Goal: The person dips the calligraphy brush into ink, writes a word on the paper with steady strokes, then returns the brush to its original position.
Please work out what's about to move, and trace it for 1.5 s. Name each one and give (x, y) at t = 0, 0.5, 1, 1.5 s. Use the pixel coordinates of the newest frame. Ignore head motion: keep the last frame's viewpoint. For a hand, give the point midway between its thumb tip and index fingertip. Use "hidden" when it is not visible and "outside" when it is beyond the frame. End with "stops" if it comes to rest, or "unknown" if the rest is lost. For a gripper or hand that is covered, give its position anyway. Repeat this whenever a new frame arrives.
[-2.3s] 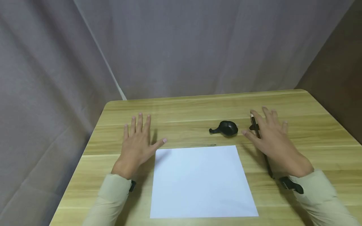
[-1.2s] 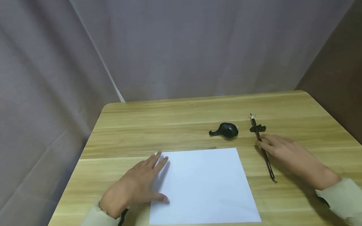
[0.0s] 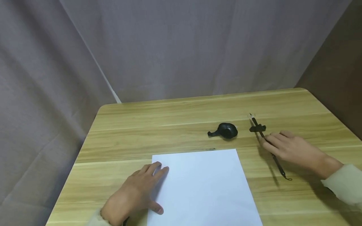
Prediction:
dark calligraphy brush: (268, 145) (282, 145) (293, 121) (277, 106)
right hand: (273, 141) (279, 133) (276, 107) (258, 105)

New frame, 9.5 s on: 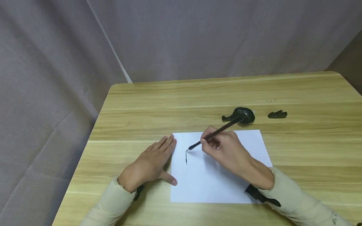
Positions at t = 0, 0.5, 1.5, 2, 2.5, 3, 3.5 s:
dark calligraphy brush: (215, 133) (215, 133) (217, 131) (216, 134) (212, 137) (212, 135) (238, 126)
right hand: (208, 142) (207, 142) (212, 141) (213, 146) (208, 150) (206, 146) (223, 136)

